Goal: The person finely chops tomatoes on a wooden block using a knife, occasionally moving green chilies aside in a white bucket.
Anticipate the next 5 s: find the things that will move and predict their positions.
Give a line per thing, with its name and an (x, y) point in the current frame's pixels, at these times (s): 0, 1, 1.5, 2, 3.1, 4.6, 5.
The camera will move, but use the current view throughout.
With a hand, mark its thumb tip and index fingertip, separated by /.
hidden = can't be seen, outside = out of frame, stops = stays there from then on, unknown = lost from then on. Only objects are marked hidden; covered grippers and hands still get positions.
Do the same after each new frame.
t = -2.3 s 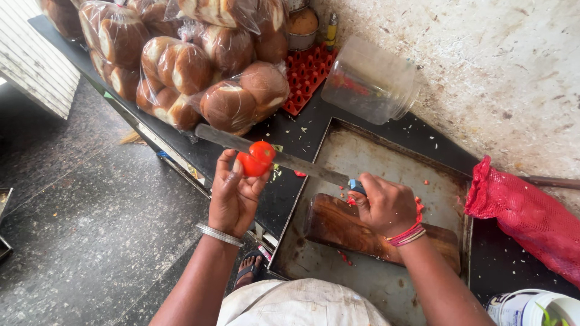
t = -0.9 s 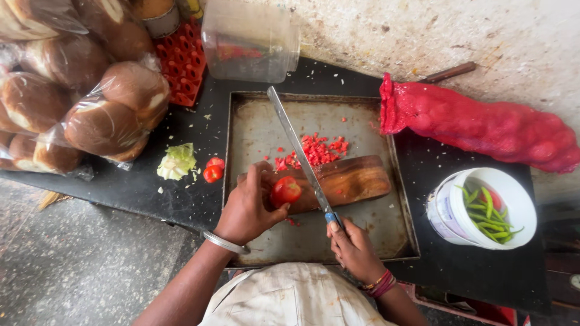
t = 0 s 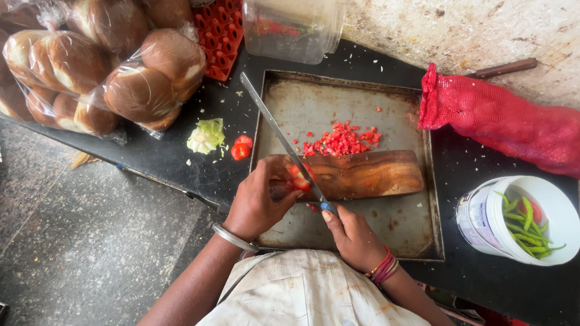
long knife with blue handle: (292, 152) (300, 161) (335, 157) (341, 159) (366, 141) (343, 152) (360, 155)
tomato half: (304, 175) (336, 165) (383, 168) (357, 150) stops
tomato half: (295, 181) (315, 177) (353, 174) (347, 183) (345, 208) stops
small tomato end slice: (240, 152) (240, 152) (240, 152) (240, 152) (242, 150) (254, 159) (322, 166)
left hand: (297, 194)/(285, 159) (308, 189)/(302, 163) (340, 196)/(349, 150) (332, 198)/(335, 149) (248, 158)/(239, 122) (255, 165)/(249, 139) (309, 182)/(317, 148)
right hand: (325, 213)/(328, 219) (334, 214)/(344, 224) (362, 215)/(372, 220) (363, 207)/(374, 212) (379, 204)/(381, 209) (366, 210)/(362, 217) (376, 216)/(371, 225)

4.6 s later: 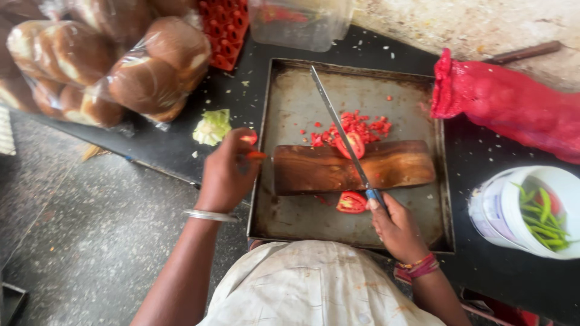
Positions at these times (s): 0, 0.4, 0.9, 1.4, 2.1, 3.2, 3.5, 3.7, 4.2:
long knife with blue handle: (347, 145) (365, 147) (350, 143) (349, 146) (332, 147) (341, 142) (329, 146) (324, 147) (325, 151)
small tomato end slice: (256, 155) (327, 160) (334, 161) (332, 168) (332, 172) (336, 171) (332, 173) (330, 173) (334, 171)
left hand: (257, 160)/(250, 134) (312, 176)/(319, 142) (332, 172)/(326, 138) (334, 178)/(330, 147) (327, 181)/(328, 151) (327, 179)/(326, 147) (324, 178)/(324, 146) (323, 177)/(327, 148) (323, 178)/(327, 150)
right hand: (372, 203)/(367, 210) (382, 209)/(377, 218) (367, 202)/(365, 210) (366, 207)/(368, 215) (353, 204)/(364, 195) (358, 199)/(366, 204) (348, 201)/(357, 201) (345, 201)/(352, 203) (344, 206)/(354, 212)

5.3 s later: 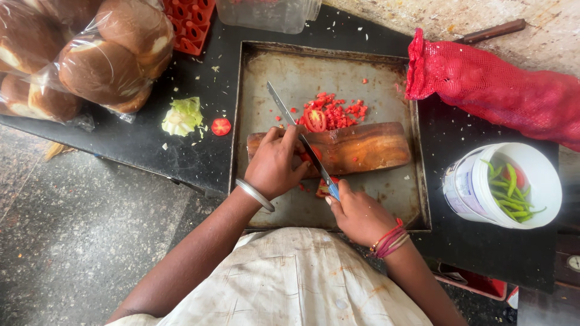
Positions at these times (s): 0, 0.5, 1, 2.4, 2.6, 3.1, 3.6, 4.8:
long knife with blue handle: (304, 145) (310, 145) (296, 138) (294, 133) (291, 125) (322, 112) (348, 116) (341, 122)
small tomato end slice: (311, 156) (304, 157) (313, 151) (318, 149) (319, 149) (321, 149) (327, 142) (303, 136)
left hand: (304, 163)/(300, 132) (304, 167)/(302, 133) (300, 163)/(296, 130) (297, 166)/(295, 137) (298, 165)/(296, 139) (303, 162)/(296, 138) (323, 146)/(327, 119) (289, 145)/(292, 116)
right hand: (330, 199)/(342, 195) (342, 193)/(352, 192) (325, 193)/(334, 186) (322, 186)/(335, 181) (320, 186)/(332, 183) (336, 176)/(348, 177) (354, 184)/(360, 193) (356, 181)/(362, 187)

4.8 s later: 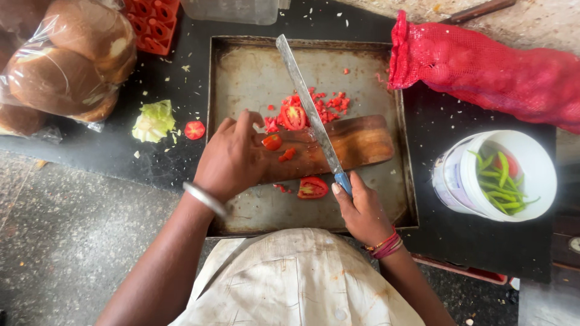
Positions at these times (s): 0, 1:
long knife with blue handle: (315, 123) (288, 133)
small tomato end slice: (273, 142) (269, 156)
left hand: (259, 152)/(259, 122) (266, 163)/(269, 135)
right hand: (334, 184)/(342, 190) (313, 190)/(324, 192)

